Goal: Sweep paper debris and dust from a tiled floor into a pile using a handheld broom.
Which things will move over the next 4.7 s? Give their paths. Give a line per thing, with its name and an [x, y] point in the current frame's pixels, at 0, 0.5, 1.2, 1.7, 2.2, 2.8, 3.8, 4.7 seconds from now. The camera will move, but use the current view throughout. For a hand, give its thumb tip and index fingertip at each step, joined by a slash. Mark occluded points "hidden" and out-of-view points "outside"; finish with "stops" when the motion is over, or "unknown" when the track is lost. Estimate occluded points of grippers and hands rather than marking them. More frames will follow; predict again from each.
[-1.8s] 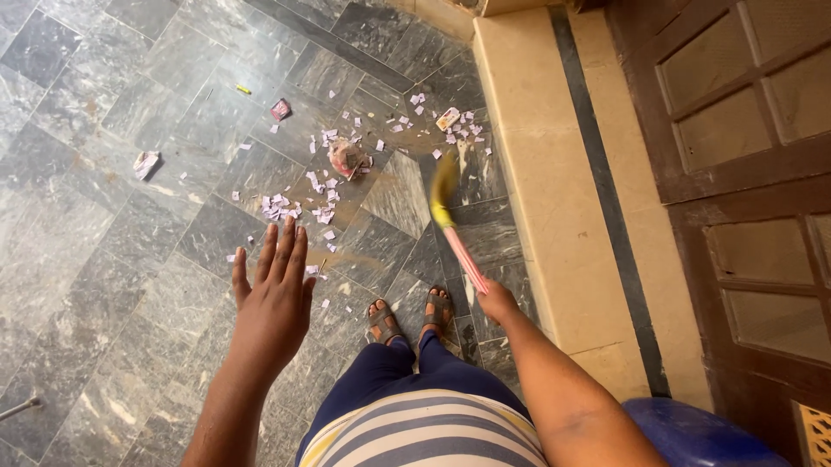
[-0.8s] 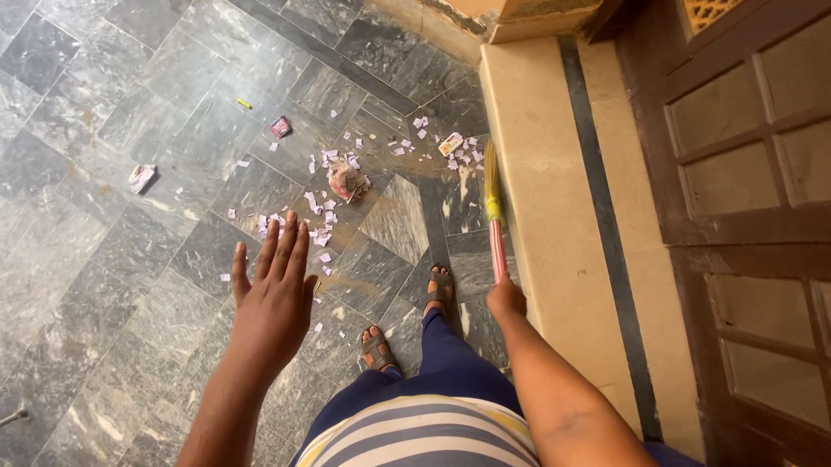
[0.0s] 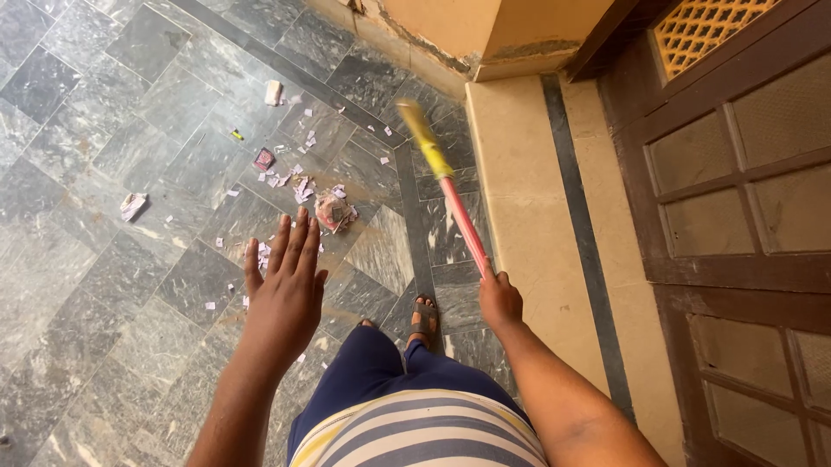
yellow broom with pink striped handle: [449, 189] [410, 225] [438, 228] [431, 147] [378, 156] [424, 151] [438, 68] [408, 118]
left hand: [321, 273]/[314, 221] [287, 270]/[277, 221] [289, 211]/[288, 161] [259, 170]/[254, 120] [226, 168]/[219, 119] [227, 142]/[219, 93] [290, 48]/[274, 0] [232, 76]/[232, 27]
right hand: [481, 283]/[487, 257] [447, 283]/[449, 266] [446, 289]/[451, 280] [442, 233]/[456, 213] [411, 217]/[418, 205] [430, 199]/[437, 199] [457, 141]/[465, 127] [421, 167]/[427, 160]

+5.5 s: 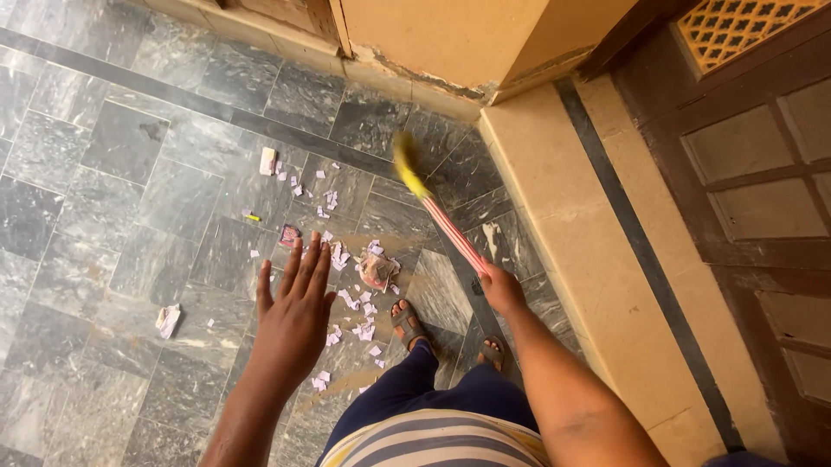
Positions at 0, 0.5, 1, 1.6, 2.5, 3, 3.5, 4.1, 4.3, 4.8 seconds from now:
yellow broom with pink striped handle: [432, 208] [499, 205] [377, 149] [382, 207] [359, 115] [348, 192] [419, 267] [384, 178] [315, 150] [339, 212]
small square pink packet: [290, 235] [290, 235] [290, 235] [290, 235] [290, 235] [290, 235] [290, 235] [290, 235] [283, 233] [123, 226]
small yellow-green tube: [252, 217] [252, 217] [252, 217] [252, 217] [252, 217] [252, 217] [252, 217] [252, 217] [252, 217] [110, 162]
pale lilac paper scraps: [347, 288] [347, 288] [347, 288] [347, 288] [347, 288] [347, 288] [347, 288] [347, 288] [324, 286] [304, 275]
left hand: [329, 293]/[325, 245] [346, 292]/[339, 246] [285, 311]/[270, 265] [286, 294]/[268, 249] [314, 184]/[268, 158] [353, 251]/[304, 243] [440, 316]/[393, 338] [499, 238]/[476, 283] [500, 230]/[477, 271] [526, 230]/[504, 271]
right hand: [481, 274]/[483, 257] [501, 266]/[508, 261] [426, 204]/[430, 189] [411, 251]/[412, 248] [476, 132]/[482, 129] [462, 129]/[457, 125] [443, 156]/[435, 155] [375, 110]/[377, 102] [337, 97]/[335, 97] [371, 109]/[353, 114]

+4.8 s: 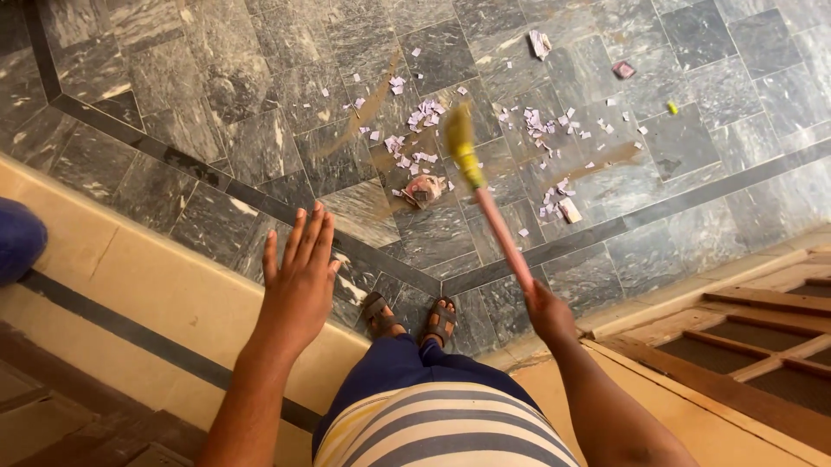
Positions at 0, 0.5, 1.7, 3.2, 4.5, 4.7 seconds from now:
yellow broom with pink striped handle: [484, 200] [474, 295] [364, 243] [440, 179] [470, 166] [410, 232]
small yellow-green tube: [671, 108] [699, 153] stops
left hand: [334, 262]/[328, 212] [339, 269]/[334, 219] [290, 267]/[274, 218] [398, 248]/[383, 199] [392, 246]/[380, 198] [378, 254]/[364, 206]
right hand: [526, 295]/[535, 282] [536, 338]/[532, 331] [440, 283]/[433, 270] [532, 258]/[538, 246] [540, 238]/[539, 218] [498, 263]/[483, 246]

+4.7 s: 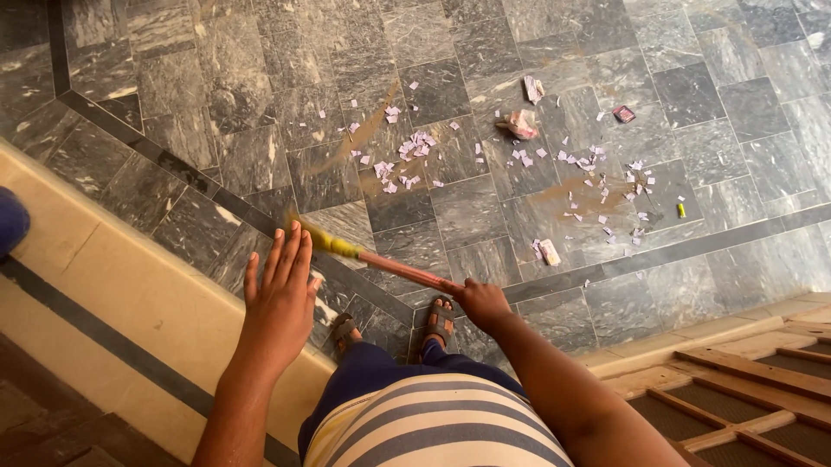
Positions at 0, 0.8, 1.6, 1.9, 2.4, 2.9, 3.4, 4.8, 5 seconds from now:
yellow broom with pink striped handle: [373, 259] [529, 189] [320, 254] [413, 211] [552, 172] [505, 142] [314, 216] [436, 166] [347, 219]
pale lilac paper scraps: [493, 162] [493, 162] [493, 162] [493, 162] [589, 154] [614, 168] stops
left hand: [315, 282]/[304, 234] [229, 272]/[214, 224] [193, 275]/[172, 228] [236, 238]/[219, 190] [291, 195]/[278, 148] [270, 201]/[258, 151] [182, 250]/[163, 199] [280, 223]/[274, 172] [246, 267]/[237, 218]
right hand: [456, 299]/[444, 280] [515, 290]/[528, 287] [388, 281]/[375, 270] [457, 251]/[461, 257] [534, 234]/[546, 238] [499, 242]/[516, 246] [392, 274]/[402, 265] [467, 253]/[472, 232] [413, 285]/[404, 266]

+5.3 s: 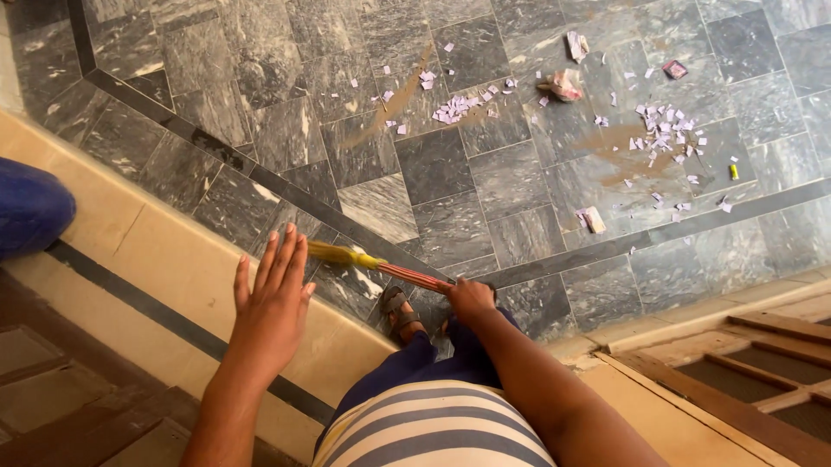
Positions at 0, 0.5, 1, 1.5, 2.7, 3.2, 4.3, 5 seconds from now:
yellow broom with pink striped handle: [386, 269] [576, 223] [465, 255] [578, 228] [384, 158] [550, 125] [324, 146] [491, 147]
crumpled pink-brown wrapper: [564, 86] [564, 86] [564, 86] [564, 86] [564, 86] [567, 82] [610, 80] [610, 80]
left hand: [310, 286]/[299, 236] [360, 269]/[354, 218] [367, 266]/[366, 216] [328, 267]/[320, 217] [285, 179]/[258, 128] [329, 127]/[310, 72] [237, 123]/[216, 68] [285, 119]/[268, 62]
right hand: [456, 301]/[438, 282] [575, 274]/[575, 276] [546, 312]/[532, 292] [573, 288]/[580, 289] [435, 200]/[428, 191] [542, 174]/[551, 183] [404, 196]/[405, 183] [514, 199]/[526, 203]

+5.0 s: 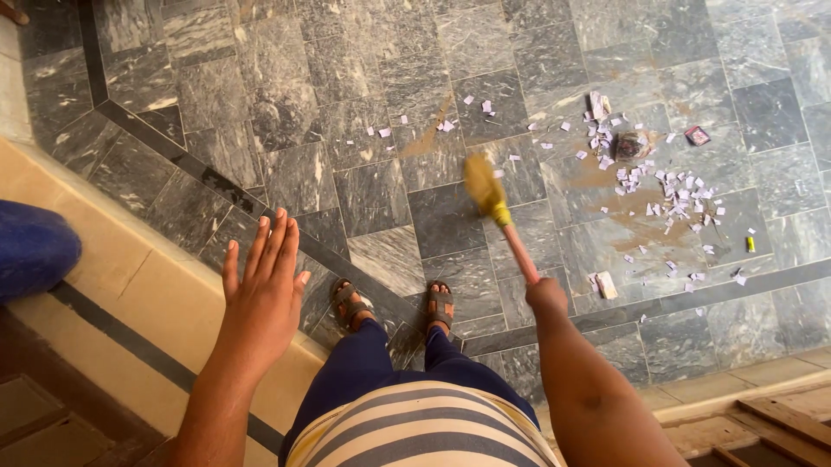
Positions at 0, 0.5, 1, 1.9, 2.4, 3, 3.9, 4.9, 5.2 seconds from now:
yellow broom with pink striped handle: [506, 226] [575, 203] [455, 184] [565, 231] [436, 178] [298, 254] [542, 161] [442, 108] [316, 171]
pale lilac paper scraps: [673, 191] [673, 191] [673, 191] [673, 191] [673, 191] [673, 191] [670, 167] [632, 157] [632, 157]
left hand: [303, 275]/[290, 221] [342, 279]/[331, 226] [334, 298]/[320, 248] [336, 286]/[328, 235] [310, 269]/[301, 216] [182, 261]/[162, 208] [337, 163]/[335, 109] [244, 196]/[228, 142] [194, 223]/[166, 168]
right hand: [527, 284]/[539, 287] [559, 272]/[569, 274] [502, 279]/[508, 262] [562, 281]/[564, 282] [483, 276]/[490, 254] [366, 275]/[351, 265] [555, 213]/[558, 215] [465, 228]/[478, 227] [388, 244]/[398, 235]

